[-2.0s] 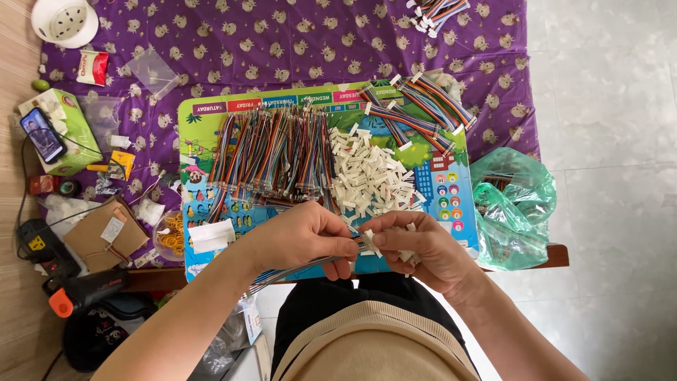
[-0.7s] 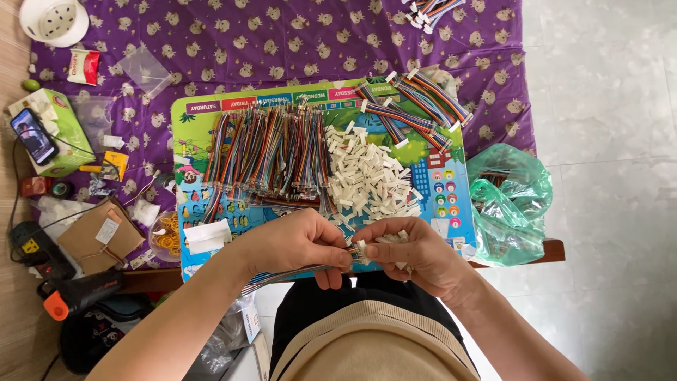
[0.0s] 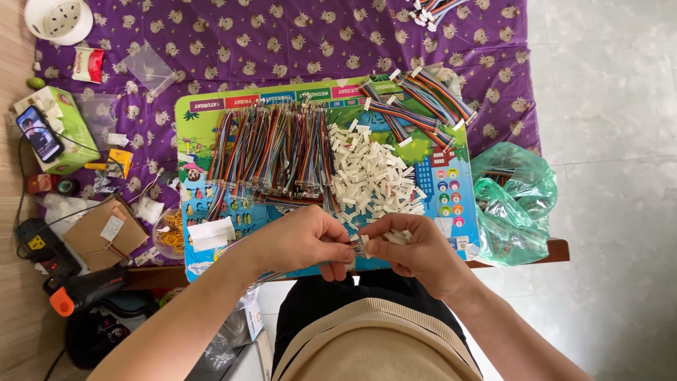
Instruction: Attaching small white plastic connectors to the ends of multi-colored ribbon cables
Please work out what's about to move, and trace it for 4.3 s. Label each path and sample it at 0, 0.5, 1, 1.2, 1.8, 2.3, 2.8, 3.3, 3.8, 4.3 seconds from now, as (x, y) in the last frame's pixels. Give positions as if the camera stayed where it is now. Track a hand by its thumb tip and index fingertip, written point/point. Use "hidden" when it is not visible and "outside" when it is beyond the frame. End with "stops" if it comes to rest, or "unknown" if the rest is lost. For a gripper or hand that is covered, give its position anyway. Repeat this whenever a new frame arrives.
multi-colored ribbon cable: (288, 273) (349, 248) (352, 243) (349, 240) (339, 252) (321, 268) (322, 268) (322, 267) (330, 262) (283, 243)
left hand: (354, 257)/(354, 266) (357, 258)/(354, 272) (354, 251)/(351, 271) (359, 245)/(356, 261) (350, 237)/(355, 240) (349, 239)/(344, 249) (347, 241)/(344, 251) (347, 238)/(344, 251) (350, 238)/(345, 252) (293, 223)/(294, 227)
right hand: (368, 249)/(366, 240) (361, 249)/(358, 240) (361, 242)/(357, 236) (367, 242)/(365, 233) (364, 243)/(364, 235) (367, 247)/(366, 237) (368, 247)/(366, 237) (368, 247)/(365, 237) (363, 246)/(361, 239) (382, 209)/(373, 213)

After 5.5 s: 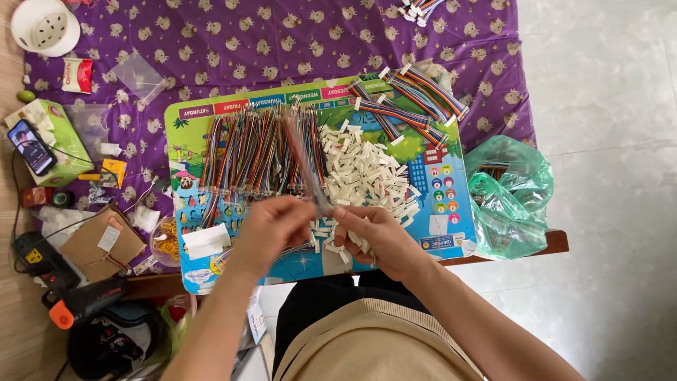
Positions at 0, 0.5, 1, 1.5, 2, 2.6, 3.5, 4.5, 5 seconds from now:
multi-colored ribbon cable: (306, 164) (323, 171) (324, 198) (330, 181) (330, 195) (349, 256) (344, 269) (340, 271) (338, 271)
handful of white plastic connectors: (358, 241) (373, 243) (390, 244) (394, 237) (394, 247) hidden hidden (402, 253) (397, 241)
left hand: (315, 205)/(316, 220) (362, 215)/(369, 217) (312, 162)/(324, 160) (363, 225)/(371, 220) (348, 199)/(359, 201) (381, 220)/(384, 228) (373, 235)/(379, 243) (369, 243)/(375, 243) (364, 237)/(375, 238)
right hand: (339, 211)/(326, 215) (353, 227)/(350, 231) (356, 245)/(354, 251) (365, 236)/(363, 243) (364, 246)/(367, 256) (371, 205)/(364, 205) (369, 206)/(362, 222) (364, 215)/(363, 233) (362, 214)/(358, 222)

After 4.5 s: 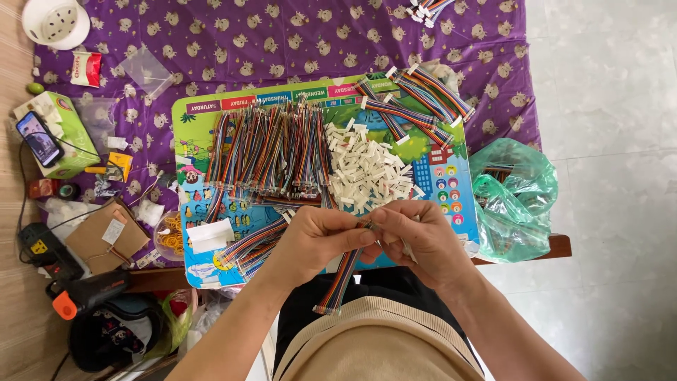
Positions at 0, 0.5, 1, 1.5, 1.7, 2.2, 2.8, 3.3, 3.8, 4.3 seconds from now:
multi-colored ribbon cable: (346, 267) (344, 267) (336, 274) (345, 262) (339, 262) (337, 255) (299, 273) (299, 270) (298, 272) (298, 276)
handful of white plastic connectors: (407, 250) (402, 239) (398, 231) (397, 229) (395, 231) (394, 254) (411, 255) (413, 254) (401, 241) (399, 245)
small white plastic connector: hidden hidden hidden hidden hidden hidden (368, 241) (368, 243) (362, 248) (361, 256)
left hand: (375, 239)/(381, 240) (370, 233)/(381, 235) (371, 246)/(377, 246) (370, 236)/(378, 236) (361, 236)/(370, 239) (362, 236)/(367, 240) (356, 259)/(354, 267) (359, 253)/(356, 264) (356, 260)/(353, 270) (354, 265)/(355, 272)
right hand: (371, 212)/(369, 229) (368, 211)/(364, 218) (391, 212)/(373, 195) (392, 210)/(374, 193) (378, 206)/(365, 191) (368, 223)/(361, 220) (372, 241)/(366, 233) (372, 245)/(366, 234) (371, 254)/(366, 243) (366, 260)/(362, 249)

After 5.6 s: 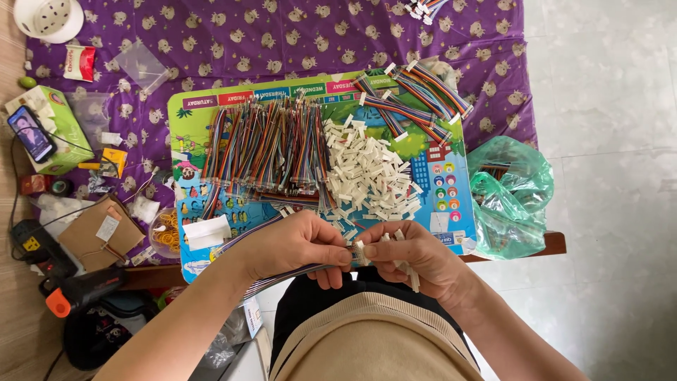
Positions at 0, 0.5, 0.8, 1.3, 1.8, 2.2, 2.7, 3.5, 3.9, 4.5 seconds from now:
multi-colored ribbon cable: (298, 271) (295, 275) (298, 277) (341, 246) (320, 267) (331, 258) (344, 246) (343, 238) (333, 252) (340, 243)
handful of white plastic connectors: (398, 243) (397, 243) (392, 241) (389, 242) (391, 239) (391, 237) (388, 236) (381, 234) (385, 233) (378, 232)
small white plastic connector: (360, 251) (360, 252) (356, 249) (358, 242) (360, 248) (359, 242) (359, 240) (353, 234) (356, 242) (351, 238)
left hand: (355, 260)/(355, 269) (352, 264)/(353, 271) (351, 263)/(348, 269) (355, 250)/(352, 266) (347, 247)/(349, 264) (345, 244)/(347, 267) (351, 242)/(344, 269) (348, 240)/(337, 250) stops
right hand: (365, 255)/(359, 245) (366, 254)/(362, 246) (359, 252)/(359, 244) (360, 248)/(357, 242) (361, 249)/(360, 244) (361, 243)/(358, 239) (358, 241)/(357, 237) (353, 237)/(354, 232) (356, 242)/(356, 236) (350, 241)/(350, 235)

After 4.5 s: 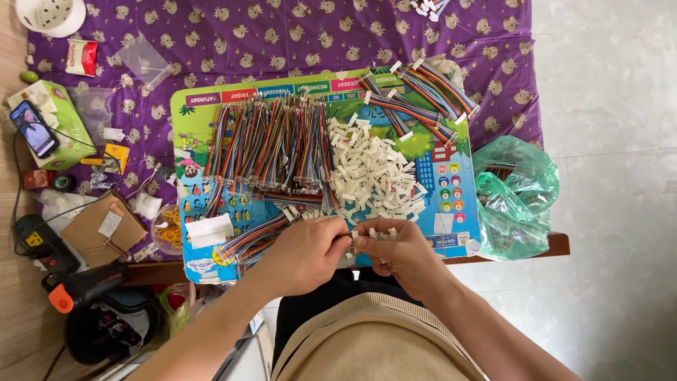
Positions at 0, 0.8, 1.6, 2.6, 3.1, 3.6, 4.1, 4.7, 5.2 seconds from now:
multi-colored ribbon cable: (344, 243) (272, 228) hidden hidden hidden hidden hidden hidden hidden
multi-colored ribbon cable: hidden hidden (352, 164) (329, 201) (344, 245) (344, 256) (339, 262) (316, 256) (329, 266)
handful of white plastic connectors: (383, 234) (394, 241) (380, 232) (385, 242) (415, 231) (404, 208) (403, 218) (394, 225) (393, 226)
small white plastic connector: (354, 239) (307, 212) hidden hidden hidden hidden hidden hidden hidden
left hand: (348, 239)/(341, 248) (277, 183)/(260, 178) (360, 226)/(333, 185) (335, 184)/(344, 187) (365, 210)/(373, 208) (373, 223)/(381, 223) (371, 226)/(374, 234) (349, 216)/(355, 223) (370, 242)/(375, 244)
right hand: (354, 242)/(354, 236) (382, 205)/(367, 213) (357, 201)/(356, 217) (356, 251)/(357, 257) (379, 194)/(359, 188) (358, 200)/(354, 203) (361, 204)/(355, 214) (391, 204)/(362, 192) (378, 206)/(369, 199)

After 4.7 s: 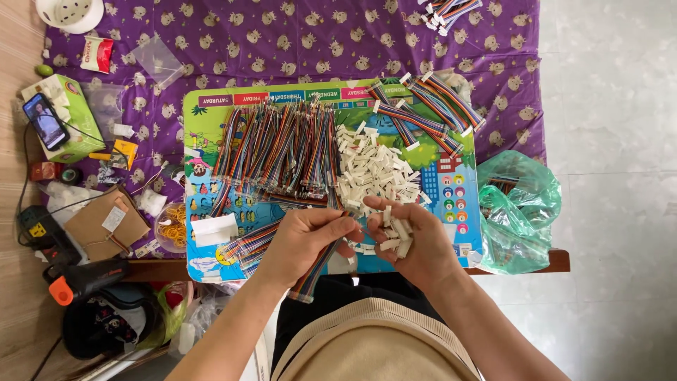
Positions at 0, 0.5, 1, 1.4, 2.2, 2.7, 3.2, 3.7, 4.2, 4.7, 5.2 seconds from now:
multi-colored ribbon cable: (320, 259) (333, 270) (325, 266) (305, 269) (301, 269) (302, 271) (303, 275) (301, 274) (303, 276) stops
handful of white plastic connectors: (398, 233) (397, 234) (398, 244) (413, 253) (408, 251) (408, 252) (405, 250) (404, 249) (403, 247) (403, 252) (401, 253)
small white plastic connector: hidden hidden (381, 244) (371, 248) (372, 250) (371, 254) (371, 261) (369, 259) (368, 257) (370, 266) (368, 266)
left hand: (355, 222)/(360, 229) (375, 249)/(380, 250) (372, 259)/(376, 259) (363, 262)/(361, 270) (361, 263)/(358, 271) (360, 268)/(359, 274) (359, 275)/(358, 281) (358, 270)/(358, 278) (361, 268)/(360, 275) (359, 277)/(365, 283) (359, 274)/(365, 280)
right hand: (396, 212)/(368, 199) (383, 214)/(374, 207) (376, 244)/(370, 239) (379, 248)/(372, 239) (377, 252)/(371, 245) (378, 259)/(372, 249) (376, 267)/(370, 257) (377, 265)/(371, 256) (376, 260)/(371, 252) (377, 271)/(372, 263) (372, 271)/(367, 261)

